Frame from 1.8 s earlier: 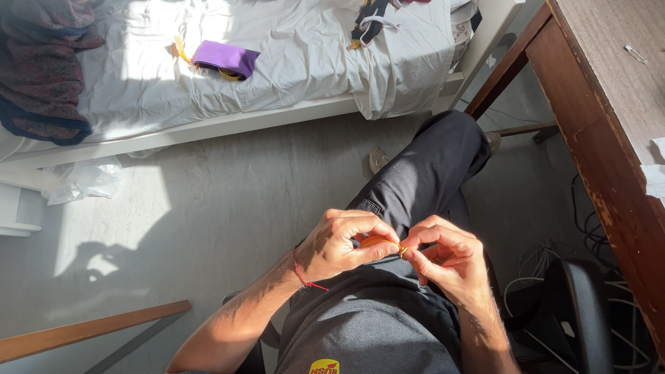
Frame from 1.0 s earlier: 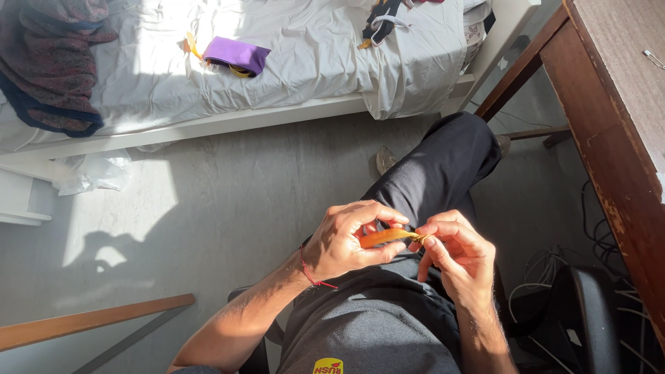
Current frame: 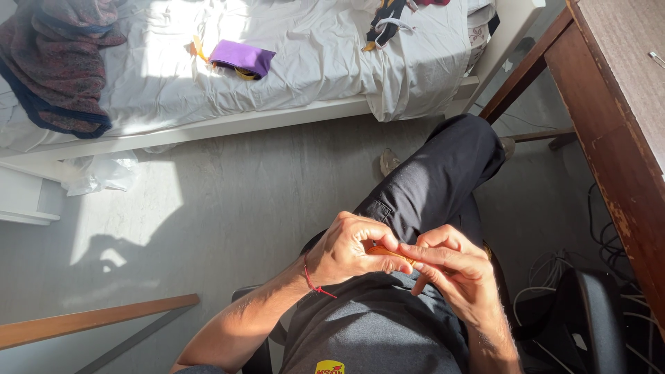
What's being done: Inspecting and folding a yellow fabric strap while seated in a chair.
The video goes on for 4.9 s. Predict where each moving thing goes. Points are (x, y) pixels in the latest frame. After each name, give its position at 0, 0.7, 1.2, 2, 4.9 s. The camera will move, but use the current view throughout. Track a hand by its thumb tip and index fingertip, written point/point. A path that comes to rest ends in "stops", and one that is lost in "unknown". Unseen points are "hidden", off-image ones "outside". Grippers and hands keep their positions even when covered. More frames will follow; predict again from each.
yellow fabric strap: (405, 259) (413, 250) (407, 237) (392, 235) (275, 170)
left hand: (409, 270)/(397, 265) (409, 249)/(405, 247) (388, 228)/(385, 227) (364, 212)/(371, 215) outside/(7, 74)
right hand: (416, 265)/(404, 248) (421, 255)/(418, 243) (431, 246)/(425, 244) (404, 244)/(402, 241) (488, 246)/(473, 229)

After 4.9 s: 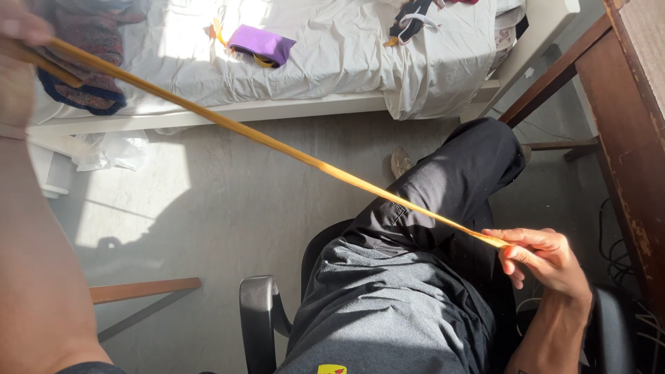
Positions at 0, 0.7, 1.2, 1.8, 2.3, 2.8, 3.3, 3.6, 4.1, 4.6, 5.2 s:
yellow fabric strap: (296, 155) (462, 225) (456, 231) (450, 238) (443, 256) (436, 255) (436, 254) (437, 255) (430, 268) (433, 252) (445, 256)
left hand: (9, 24)/(32, 33) (465, 217)/(461, 220) (446, 231)/(452, 218) (443, 236)/(441, 234) (438, 249)/(435, 249) (438, 265)/(450, 242) (433, 256)/(432, 244) (432, 255)/(429, 251) (428, 285)/(422, 274) (427, 249)/(425, 247) (437, 253)/(434, 249)
right hand: (505, 250)/(490, 232) (481, 254)/(474, 210) (455, 242)/(462, 235) (451, 241)/(456, 245) (448, 264)/(447, 258) (442, 264)/(438, 238) (446, 258)/(440, 252) (442, 258)/(437, 252) (429, 280)/(427, 269) (445, 259)/(440, 249) (444, 261)/(445, 238)

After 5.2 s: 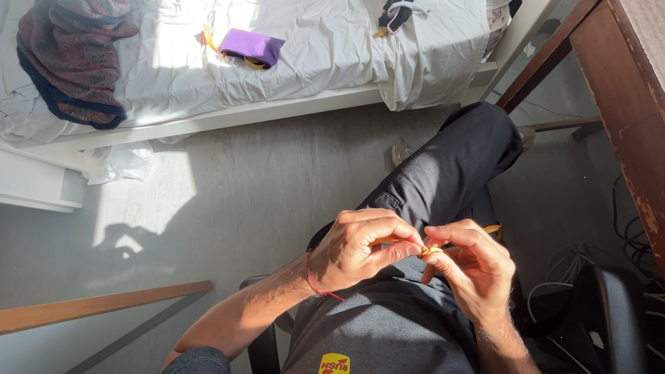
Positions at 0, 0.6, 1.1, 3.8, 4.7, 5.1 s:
yellow fabric strap: (429, 250) (424, 221) (405, 233) (266, 159) (449, 221) (436, 241)
left hand: (418, 248)/(416, 244) (383, 207)/(379, 202) (381, 208)/(384, 211) outside/(14, 74) (437, 218)/(444, 211) (421, 240)/(426, 219)
right hand: (429, 256)/(430, 232) (465, 238)/(461, 238) (417, 244)/(412, 237) (476, 224)/(472, 225) (459, 234)/(456, 213) (445, 244)/(448, 241)

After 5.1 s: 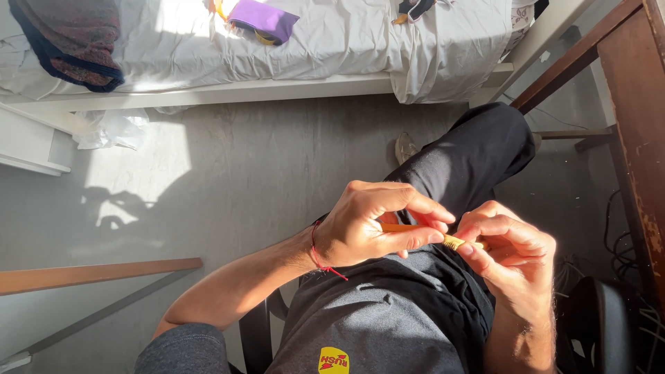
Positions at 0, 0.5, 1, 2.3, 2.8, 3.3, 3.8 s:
yellow fabric strap: (452, 242) (436, 267) (408, 260) (397, 269) (426, 271) (422, 276) (424, 242)
left hand: (439, 239)/(446, 219) (432, 262)/(438, 252) (429, 292)/(443, 225) (421, 305)/(409, 251) (415, 283)/(413, 267) (413, 276)/(412, 272) (387, 239)/(386, 232)
right hand: (459, 245)/(462, 242) (442, 274)/(438, 265) (430, 290)/(423, 265) (428, 295)/(415, 278) (439, 274)/(435, 265) (424, 280)/(424, 261) (461, 253)/(463, 245)

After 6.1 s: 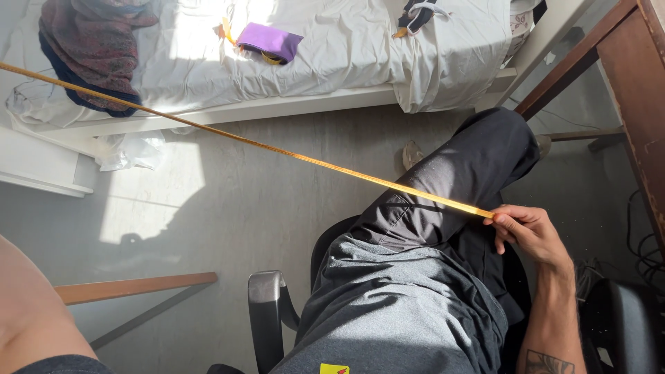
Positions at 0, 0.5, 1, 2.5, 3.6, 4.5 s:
yellow fabric strap: (249, 141) (249, 157) (273, 113) (425, 222) (411, 243) (419, 241)
right hand: (497, 215)/(484, 221) (496, 225)/(480, 225) (513, 202)/(499, 199) (452, 233)/(455, 235) (427, 272)/(431, 242) (436, 266)/(439, 253)

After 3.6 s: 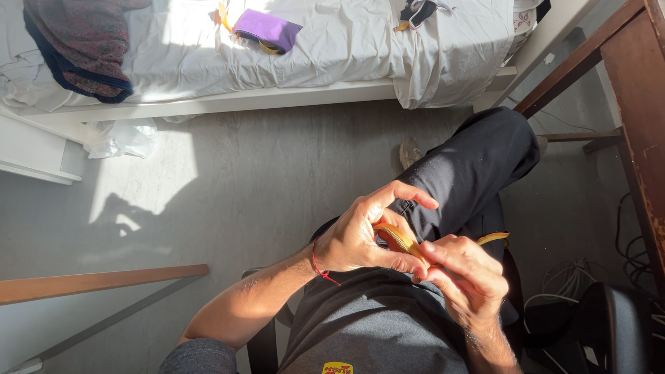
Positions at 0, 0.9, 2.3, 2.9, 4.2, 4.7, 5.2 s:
yellow fabric strap: (409, 245) (417, 244) (424, 261) (425, 263) (419, 267) (435, 263) (435, 252)
left hand: (419, 275)/(430, 211) (425, 268)/(423, 227) (432, 272)/(435, 249) (433, 269)/(436, 254) (421, 273)/(420, 260) (428, 262)/(425, 255) (421, 241)/(416, 238)
right hand: (424, 275)/(430, 244) (434, 269)/(437, 257) (445, 276)/(449, 268) (443, 274)/(445, 269) (437, 278)/(434, 272) (434, 272)/(436, 262) (449, 261)/(450, 257)

